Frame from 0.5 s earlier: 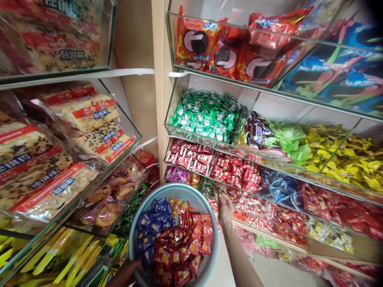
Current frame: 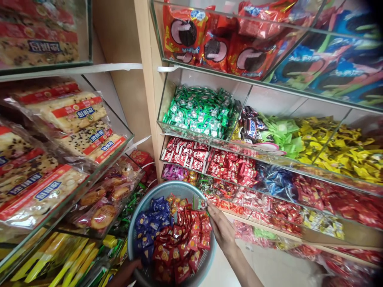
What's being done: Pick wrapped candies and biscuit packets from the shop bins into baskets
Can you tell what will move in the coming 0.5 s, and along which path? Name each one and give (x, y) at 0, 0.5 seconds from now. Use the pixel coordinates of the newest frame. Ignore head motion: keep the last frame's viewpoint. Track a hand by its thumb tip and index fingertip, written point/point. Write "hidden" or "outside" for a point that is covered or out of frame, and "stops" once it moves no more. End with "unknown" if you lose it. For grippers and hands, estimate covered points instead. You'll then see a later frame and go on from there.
small green wrapped candy: (202, 204) (196, 211)
right hand: (210, 220)/(208, 209) (205, 228)/(202, 215)

